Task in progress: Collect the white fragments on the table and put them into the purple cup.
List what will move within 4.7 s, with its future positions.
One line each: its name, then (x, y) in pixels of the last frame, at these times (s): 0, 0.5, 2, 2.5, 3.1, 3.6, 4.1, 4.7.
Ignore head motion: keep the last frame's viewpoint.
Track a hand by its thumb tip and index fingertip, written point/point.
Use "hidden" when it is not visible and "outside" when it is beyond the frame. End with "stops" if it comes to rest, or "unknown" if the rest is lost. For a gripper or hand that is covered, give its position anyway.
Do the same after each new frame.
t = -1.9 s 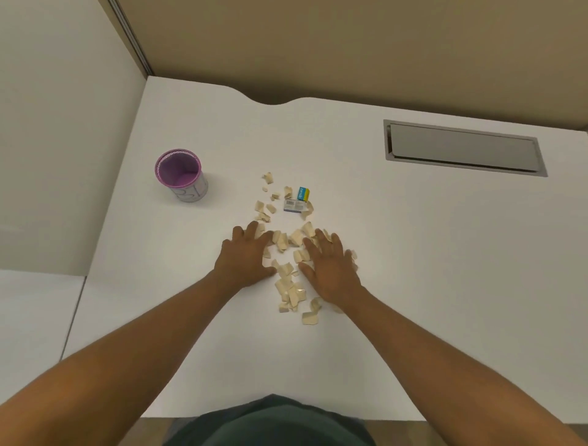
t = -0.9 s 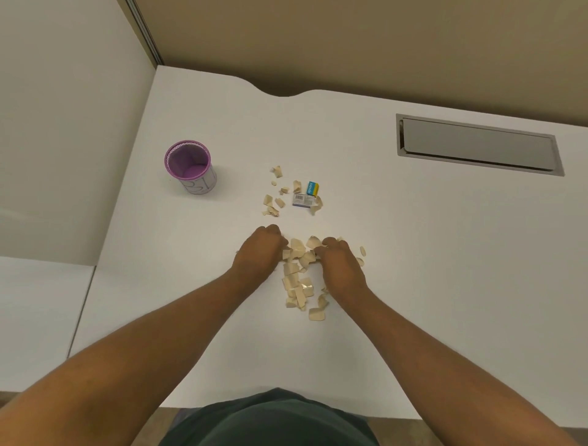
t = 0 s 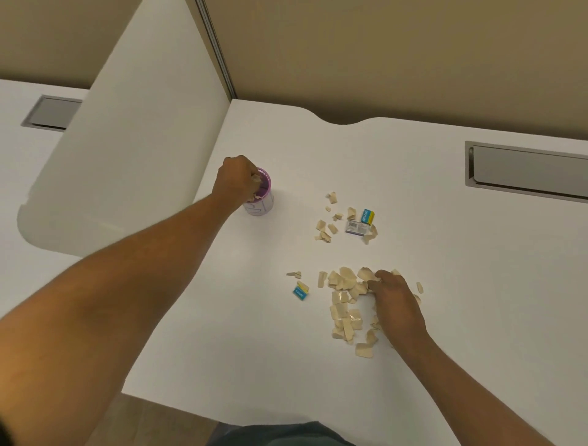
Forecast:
pile of white fragments: (349, 299) (349, 299) (349, 299) (349, 299) (349, 299) (349, 299) (346, 305) (362, 307)
left hand: (249, 181)/(250, 184) (260, 190)/(259, 180) (292, 291)/(280, 252) (287, 283)/(278, 250) (284, 281)/(277, 250) (281, 279)/(277, 250) (283, 282)/(279, 252) (350, 329)/(361, 283)
right hand: (383, 296)/(370, 290) (384, 299)/(370, 291) (274, 183)/(274, 183) (260, 199)/(259, 188) (279, 160)/(274, 155) (301, 257)/(308, 231) (363, 291)/(355, 272) (354, 334)/(368, 282)

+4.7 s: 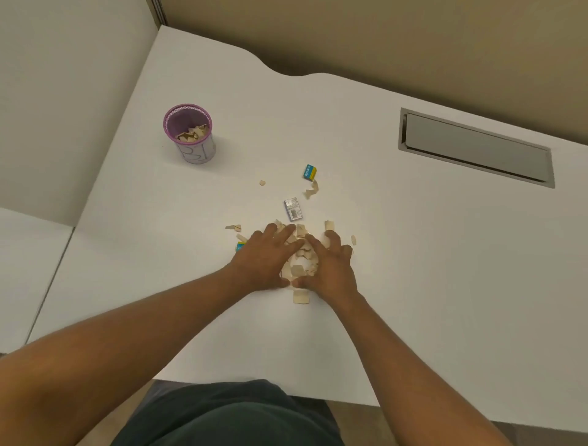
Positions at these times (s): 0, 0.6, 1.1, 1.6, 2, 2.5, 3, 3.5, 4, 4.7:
pile of white fragments: (301, 257) (292, 253) (298, 256) (299, 257) (303, 258) (240, 172) (187, 133) (189, 126) (301, 273) (301, 273)
left hand: (290, 279)/(301, 236) (272, 246)/(280, 243) (194, 131)/(201, 128) (197, 132)/(201, 132) (209, 153)/(206, 148) (223, 255)/(213, 216) stops
right hand: (292, 284)/(308, 235) (313, 267)/(302, 262) (316, 277)/(300, 266) (316, 275)/(300, 265) (320, 271)/(303, 260) (244, 168)/(233, 168) (196, 126)/(197, 128) (194, 121)/(181, 108) (193, 131)/(190, 122) (206, 193)/(188, 176)

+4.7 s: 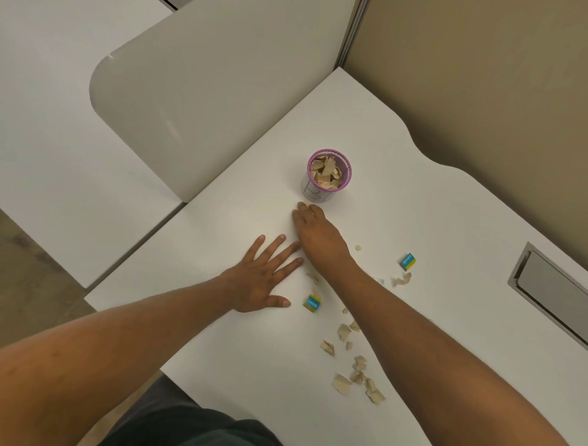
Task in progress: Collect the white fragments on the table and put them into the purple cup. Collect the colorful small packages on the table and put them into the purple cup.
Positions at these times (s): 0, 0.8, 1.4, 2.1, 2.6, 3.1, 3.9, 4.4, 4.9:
pile of white fragments: (354, 360) (354, 360) (354, 360) (339, 362) (366, 362) (368, 356) (373, 350) (364, 356) (366, 356)
left hand: (290, 298)/(299, 255) (290, 298)/(299, 254) (288, 300)/(297, 255) (294, 306)/(296, 255) (340, 348)/(350, 323) (332, 373)/(350, 335) (348, 358)/(367, 310) (337, 377)/(364, 324) (340, 377)/(363, 326)
right hand: (305, 232)/(298, 208) (334, 177)/(334, 167) (357, 262)/(369, 240) (328, 317)/(327, 290) (409, 307)/(409, 277) (377, 368)/(376, 343) (396, 367)/(424, 347) (378, 372)/(386, 345) (348, 376)/(384, 348)

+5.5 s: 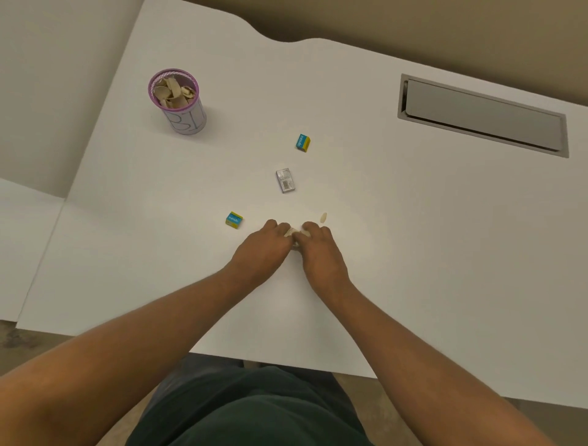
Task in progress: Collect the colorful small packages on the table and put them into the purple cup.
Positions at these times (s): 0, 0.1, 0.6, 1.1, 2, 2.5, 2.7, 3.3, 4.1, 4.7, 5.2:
pile of white fragments: (296, 235) (295, 237) (307, 235) (305, 236) (259, 168) (172, 91) stops
left hand: (274, 240)/(289, 232) (273, 240)/(284, 238) (226, 184)/(235, 177) (170, 93)/(174, 99) (203, 209)/(197, 181) (200, 210)/(196, 181) (197, 209)/(197, 181) (205, 196)/(213, 191) (194, 235)/(176, 202) stops
right hand: (303, 243)/(296, 236) (307, 244)/(297, 242) (310, 239)/(305, 237) (306, 240)/(302, 238) (258, 173)/(247, 166) (180, 82)/(172, 85) (178, 95)/(165, 94) (287, 227)/(291, 214) (269, 229)/(263, 225) (273, 236)/(292, 209) (273, 227)/(269, 227)

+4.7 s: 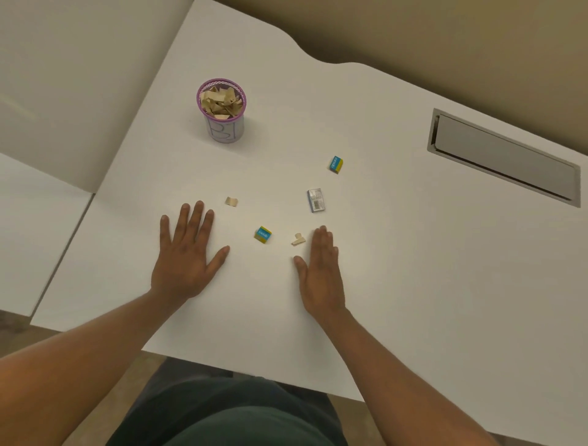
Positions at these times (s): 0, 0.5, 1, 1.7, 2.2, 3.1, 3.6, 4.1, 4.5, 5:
blue and yellow small package: (263, 235) (263, 235) (263, 235) (263, 235) (263, 235) (263, 235) (263, 235) (263, 235) (263, 238) (230, 126)
left hand: (222, 246)/(205, 210) (223, 246)/(207, 211) (222, 245)/(206, 211) (220, 243)/(206, 211) (219, 243)/(206, 211) (219, 243)/(205, 210) (219, 243)/(207, 211) (221, 245)/(207, 214) (263, 246)/(271, 229) (236, 131)/(228, 126)
right hand: (301, 255)/(321, 230) (301, 246)/(296, 245) (243, 112)/(234, 108) (228, 113)/(221, 111) (237, 112)/(227, 107) (217, 90)/(213, 89) (227, 109)/(223, 110) (304, 153)/(302, 150) (307, 209)/(318, 185) (310, 209)/(311, 202)

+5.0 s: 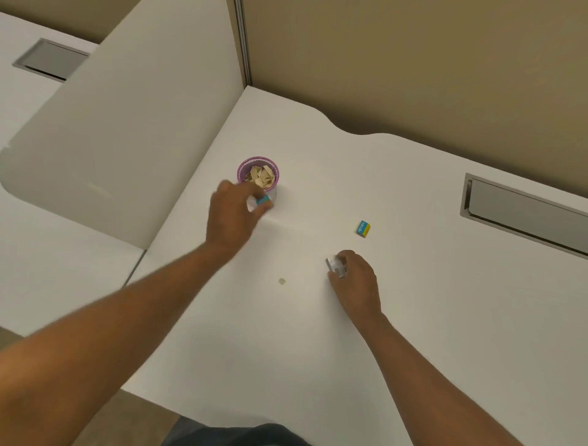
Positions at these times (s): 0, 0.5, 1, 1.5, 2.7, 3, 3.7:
blue and yellow small package: (363, 229) (363, 229) (363, 229) (363, 229) (363, 229) (363, 229) (291, 185)
blue and yellow small package: (263, 199) (257, 176) (251, 182) stops
white and blue barcode package: (335, 266) (304, 251) (250, 165) (253, 174) stops
left hand: (268, 203)/(261, 199) (255, 179)/(248, 172) (264, 283)/(254, 252) (261, 285)/(252, 251) stops
right hand: (335, 273)/(336, 267) (302, 261)/(307, 253) (258, 169)/(259, 167) (281, 255)/(281, 251) (273, 174)/(269, 169) (345, 219)/(351, 208) (284, 192)/(294, 178)

